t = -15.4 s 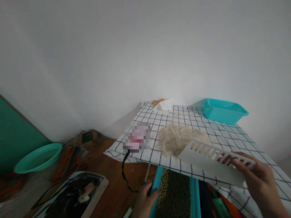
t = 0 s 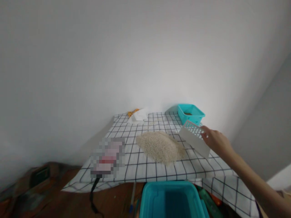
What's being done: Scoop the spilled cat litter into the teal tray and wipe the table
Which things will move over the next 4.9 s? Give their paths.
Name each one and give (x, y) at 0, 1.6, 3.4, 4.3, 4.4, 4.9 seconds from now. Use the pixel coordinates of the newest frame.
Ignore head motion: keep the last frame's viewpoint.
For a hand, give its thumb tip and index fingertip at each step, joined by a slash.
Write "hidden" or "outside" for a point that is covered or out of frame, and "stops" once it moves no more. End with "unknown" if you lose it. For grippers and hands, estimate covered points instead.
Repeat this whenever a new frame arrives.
white slotted plastic scraper: (195, 138) (217, 156) hidden (212, 176) (211, 178) (219, 156)
teal plastic tray: hidden (173, 204) (177, 205) (182, 206) (182, 206) (178, 204)
right hand: (204, 134)/(202, 131) (235, 162)/(234, 160) unknown

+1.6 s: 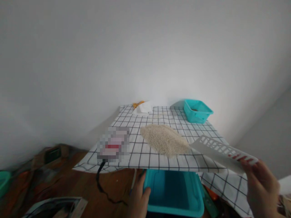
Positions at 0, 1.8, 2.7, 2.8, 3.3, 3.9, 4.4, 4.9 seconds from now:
white slotted plastic scraper: (222, 154) hidden (215, 171) (213, 174) (224, 154) (208, 162) (205, 179) (212, 147)
teal plastic tray: (173, 193) (177, 194) (181, 196) (181, 196) (177, 193) (177, 196) stops
left hand: (146, 187)/(146, 172) (151, 186)/(149, 173) (153, 188)/(153, 171) (153, 188)/(153, 172) (151, 186)/(149, 173) (150, 187)/(152, 171) stops

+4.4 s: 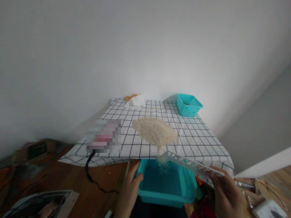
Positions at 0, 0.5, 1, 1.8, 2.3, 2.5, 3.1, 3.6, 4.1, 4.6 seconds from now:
white slotted plastic scraper: (191, 166) (199, 138) (190, 147) (187, 160) (196, 135) (191, 138) (183, 156) (196, 140) (186, 139) (181, 152)
teal plastic tray: (166, 182) (166, 182) (165, 182) (165, 181) (164, 182) (164, 182) (161, 181) stops
left hand: (141, 175)/(143, 162) (140, 175)/(144, 162) (140, 173)/(144, 161) (140, 170)/(144, 168) (139, 170)/(144, 163) (139, 170)/(144, 164) (137, 169)/(140, 167) (137, 170)/(141, 162) (135, 172)/(140, 162) (136, 170)/(138, 168)
right hand: (211, 174)/(206, 171) (213, 144)/(210, 143) (203, 157)/(200, 153) (204, 170)/(200, 167) (209, 140)/(206, 141) (204, 145)/(201, 145) (199, 168)/(194, 164) (211, 150)/(208, 149) (199, 146)/(196, 145) (196, 164)/(191, 160)

